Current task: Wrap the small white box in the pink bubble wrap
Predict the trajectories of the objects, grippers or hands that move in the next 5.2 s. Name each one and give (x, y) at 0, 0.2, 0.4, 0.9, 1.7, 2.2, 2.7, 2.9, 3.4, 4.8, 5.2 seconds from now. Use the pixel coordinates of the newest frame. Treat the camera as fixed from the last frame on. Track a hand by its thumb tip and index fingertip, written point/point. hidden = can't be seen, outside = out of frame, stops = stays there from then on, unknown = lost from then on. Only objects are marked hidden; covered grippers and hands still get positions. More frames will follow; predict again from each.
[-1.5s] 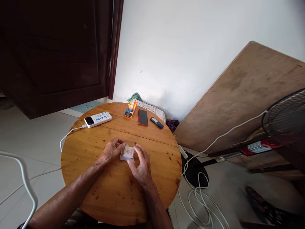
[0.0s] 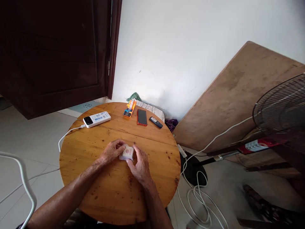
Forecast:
right hand: (130, 159)/(133, 146) (131, 159)/(133, 146) (131, 159)/(134, 146) (131, 160)/(133, 146) (131, 159)/(133, 146) (131, 159)/(132, 147) (131, 159)/(132, 147) (131, 159)/(132, 147) (131, 159)/(132, 147) (134, 152)/(135, 144) (132, 143)/(130, 146)

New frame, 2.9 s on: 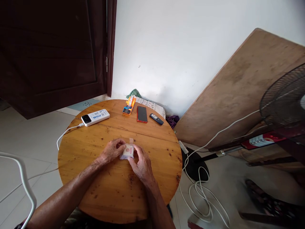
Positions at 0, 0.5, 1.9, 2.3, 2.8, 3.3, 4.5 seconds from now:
right hand: (131, 157)/(132, 145) (131, 157)/(132, 145) (134, 150)/(135, 142) (132, 141)/(130, 144) (132, 152)/(126, 149) (135, 152)/(134, 154) (134, 149)/(130, 152)

